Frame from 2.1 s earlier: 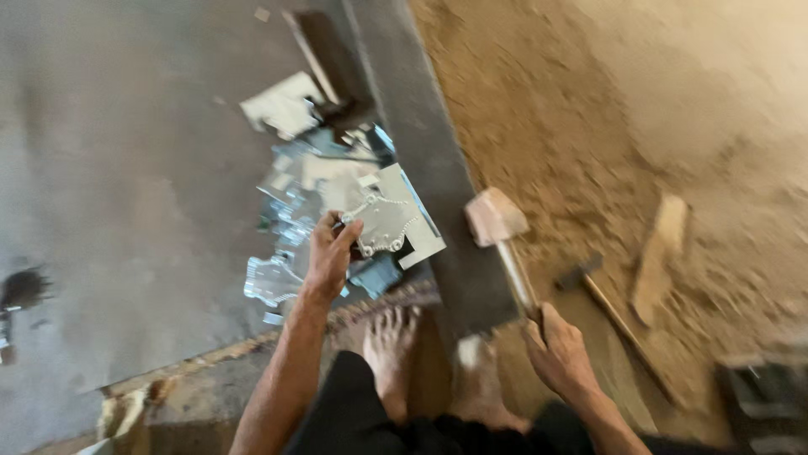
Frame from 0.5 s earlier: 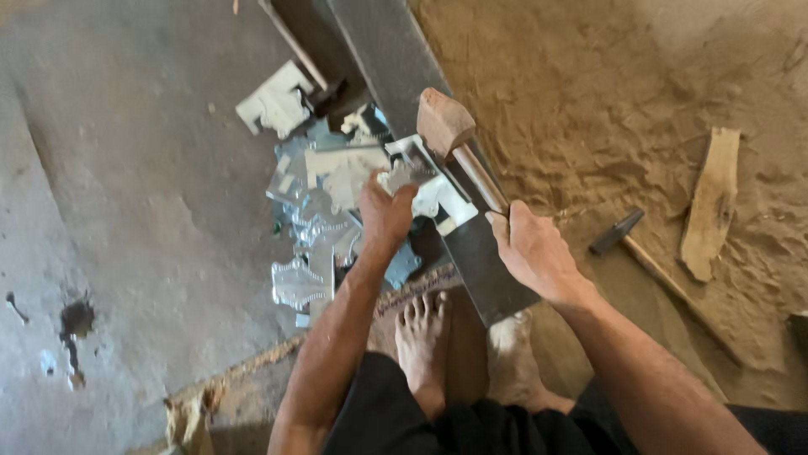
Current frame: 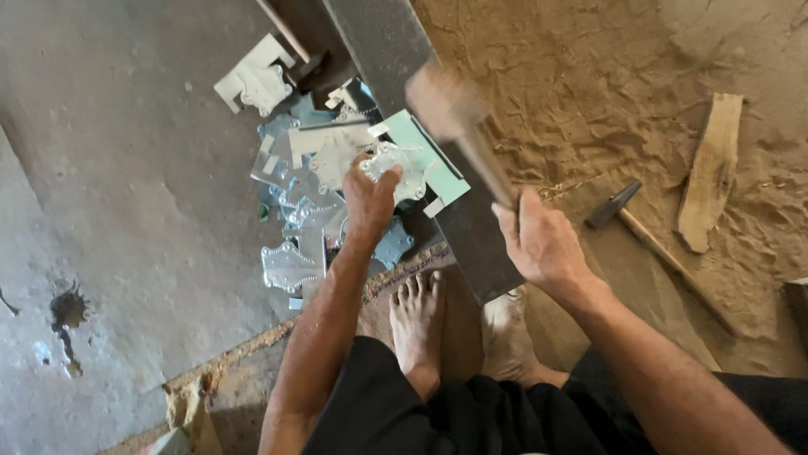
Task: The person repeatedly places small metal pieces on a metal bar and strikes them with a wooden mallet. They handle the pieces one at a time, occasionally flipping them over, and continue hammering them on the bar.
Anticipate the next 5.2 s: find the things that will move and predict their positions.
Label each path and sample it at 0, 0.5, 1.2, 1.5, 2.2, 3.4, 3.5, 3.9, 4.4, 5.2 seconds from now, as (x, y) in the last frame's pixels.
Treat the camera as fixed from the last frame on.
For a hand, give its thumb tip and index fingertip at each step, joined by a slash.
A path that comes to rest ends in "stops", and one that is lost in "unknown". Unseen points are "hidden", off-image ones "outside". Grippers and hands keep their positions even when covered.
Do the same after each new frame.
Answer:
wooden mallet: (462, 126) (481, 159) (458, 138) (444, 116) (456, 146) (471, 160) (475, 142) (459, 112) (475, 129) (471, 136)
embossed sheet-metal plate: (414, 166) (414, 163) (419, 163) (419, 163) (420, 159) (414, 165) (417, 166) (417, 163) (361, 208) (243, 297)
left hand: (397, 168)/(377, 155) (392, 169)/(375, 155) (397, 168)/(380, 153) (399, 169)/(383, 156) (399, 164)/(376, 150) (401, 174)/(378, 160) (401, 176)/(383, 161) (402, 174)/(387, 159) (349, 210)/(336, 198) (228, 254)/(210, 260)
right hand: (500, 208)/(524, 214) (515, 239)/(542, 245) (500, 211)/(529, 218) (487, 192)/(516, 199) (501, 215)/(528, 220) (515, 234)/(540, 239) (514, 224)/(538, 227) (496, 193)/(521, 198) (503, 200)/(517, 206) (497, 210)/(514, 216)

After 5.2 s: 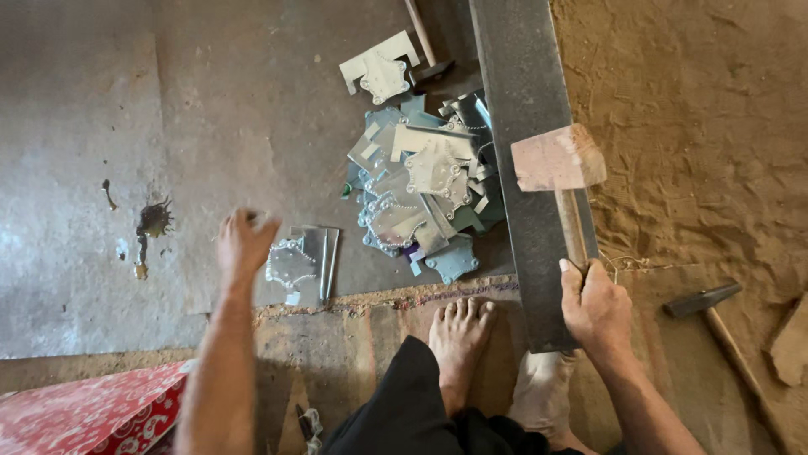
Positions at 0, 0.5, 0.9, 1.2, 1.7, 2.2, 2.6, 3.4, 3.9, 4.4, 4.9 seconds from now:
wooden mallet: (564, 183) (560, 186) (601, 183) (583, 169) (576, 180) (574, 207) (578, 231) (577, 264) (582, 237) (569, 202) (553, 194)
embossed sheet-metal plate: (434, 162) (423, 152) (497, 208) (516, 213) (516, 210) (515, 211) (518, 213) (516, 219) (520, 220) stops
left hand: (294, 220)/(275, 219) (421, 178)/(408, 179) (464, 195)/(454, 192) (494, 207)/(474, 190) (494, 204)/(477, 187) (489, 206)/(473, 190) (485, 208)/(470, 194) (479, 217)/(462, 203) (483, 218)/(465, 205) (486, 220)/(471, 209) (493, 215)/(478, 203)
right hand: (567, 265)/(581, 277) (563, 267)/(575, 277) (599, 274)/(610, 293) (591, 272)/(602, 291) (589, 276)/(605, 293) (591, 295)/(603, 310) (593, 323)/(610, 336) (596, 336)/(619, 354) (592, 310)/(616, 321) (586, 287)/(613, 306) (579, 279)/(606, 294)

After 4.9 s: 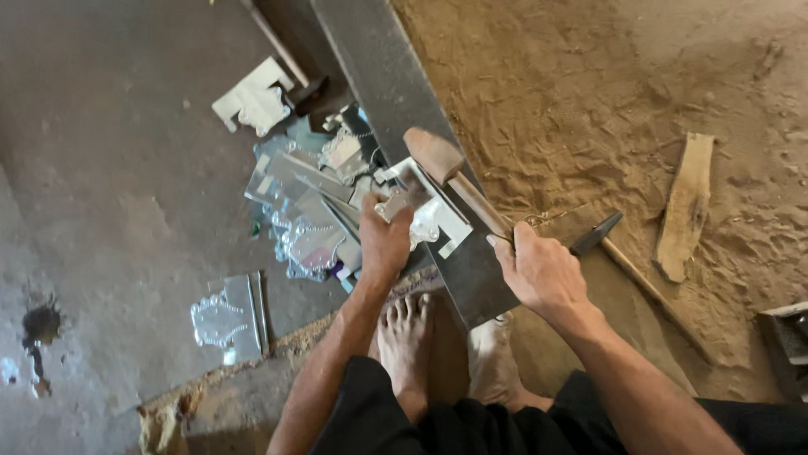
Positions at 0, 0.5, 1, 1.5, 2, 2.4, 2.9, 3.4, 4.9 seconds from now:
wooden mallet: (452, 176) (473, 203) (510, 227) (491, 187) (460, 177) (472, 191) (530, 220) (527, 241) (486, 182)
embossed sheet-metal plate: (423, 209) (422, 206) (423, 206) (424, 207) (419, 216) (419, 214) (420, 215) (277, 308) (268, 324)
embossed sheet-metal plate: (314, 238) (314, 238) (314, 238) (314, 238) (314, 238) (314, 238) (314, 238) (314, 238) (424, 231)
left hand: (407, 210)/(391, 202) (407, 206)/(389, 195) (406, 206)/(385, 192) (406, 210)/(390, 199) (401, 222)/(381, 211) (400, 223)/(381, 209) (404, 220)/(385, 205) (271, 286)/(237, 266) (419, 229)/(406, 225)
right hand: (495, 245)/(521, 251) (510, 263)/(535, 272) (532, 292)/(556, 298) (518, 262)/(540, 273) (498, 244)/(513, 250) (510, 262)/(536, 275) (546, 289)/(552, 284) (551, 304)/(565, 304) (514, 261)/(534, 271)

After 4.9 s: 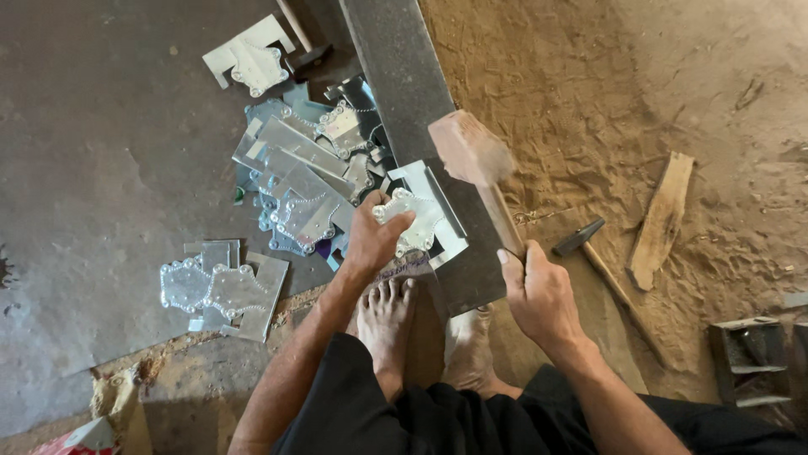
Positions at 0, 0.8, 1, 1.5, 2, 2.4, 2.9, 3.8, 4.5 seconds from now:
wooden mallet: (482, 174) (484, 221) (510, 233) (501, 229) (478, 236) (486, 203) (460, 194) (487, 241) (480, 214)
right hand: (501, 255)/(518, 266) (512, 291)/(529, 298) (519, 304)/(530, 304) (522, 308)/(526, 300) (509, 301)/(533, 308) (507, 280)/(524, 287) (492, 260)/(512, 270) (513, 307)/(528, 312) (504, 286)/(525, 292)

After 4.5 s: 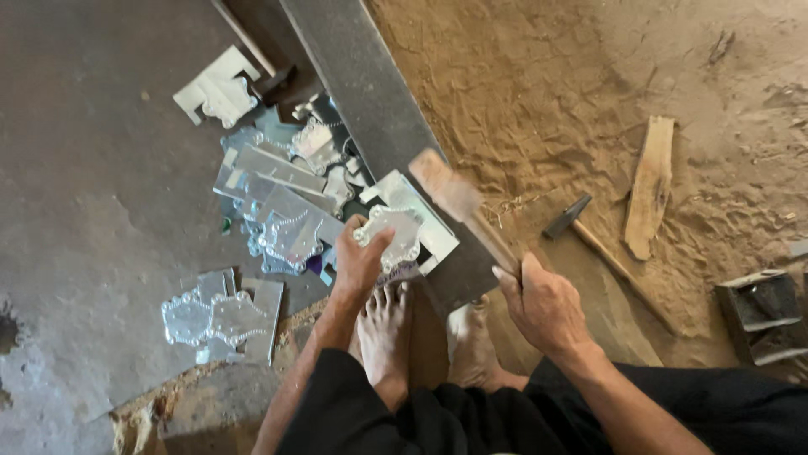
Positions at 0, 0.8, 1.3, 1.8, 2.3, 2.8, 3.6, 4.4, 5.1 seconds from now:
wooden mallet: (463, 207) (450, 171) (462, 190) (494, 235) (516, 239) (517, 236) (503, 248) (476, 248) (477, 207)
embossed sheet-metal plate: (405, 225) (407, 226) (407, 226) (407, 226) (344, 256) (212, 309) (174, 328) stops
embossed sheet-metal plate: (294, 229) (294, 229) (294, 229) (294, 229) (294, 229) (294, 229) (311, 239) (398, 232) (405, 232)
left hand: (390, 229)/(379, 229) (389, 232)/(381, 226) (390, 232)/(379, 227) (389, 231)/(378, 224) (338, 262)/(326, 248) (271, 305)/(252, 274) (307, 262)/(294, 262) (395, 239)/(386, 226) (399, 239)/(391, 226)
right hand: (497, 275)/(520, 278) (486, 244)/(499, 252) (499, 268)/(511, 269) (524, 296)/(530, 288) (546, 304)/(551, 290) (545, 297)/(556, 291) (527, 312)/(540, 319) (513, 314)/(534, 319) (505, 284)/(525, 290)

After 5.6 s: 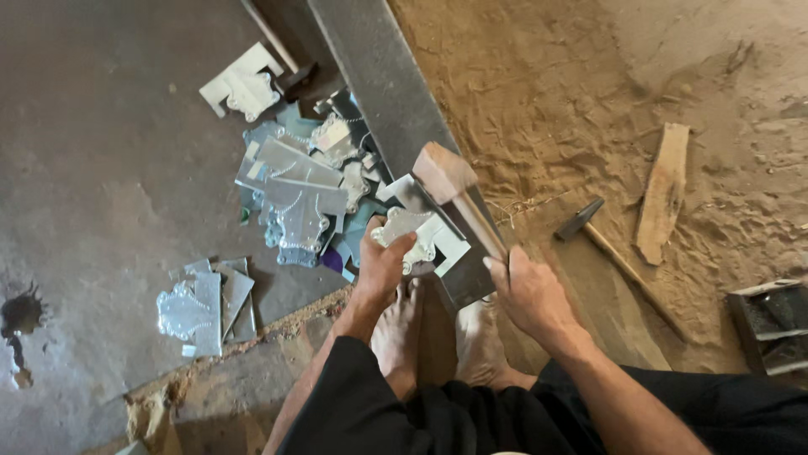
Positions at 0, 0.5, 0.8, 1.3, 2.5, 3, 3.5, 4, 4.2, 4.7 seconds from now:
wooden mallet: (457, 193) (464, 187) (473, 202) (477, 228) (445, 209) (448, 208) (469, 177) (464, 220) (507, 229) (495, 249)
right hand: (493, 263)/(514, 270) (492, 262)/(513, 263) (500, 272)/(522, 277) (520, 294)/(540, 297) (493, 272)/(518, 273) (492, 269)/(518, 272) (498, 259)/(512, 260) (506, 282)/(524, 285) (522, 292)/(536, 295) (536, 310)/(552, 312)

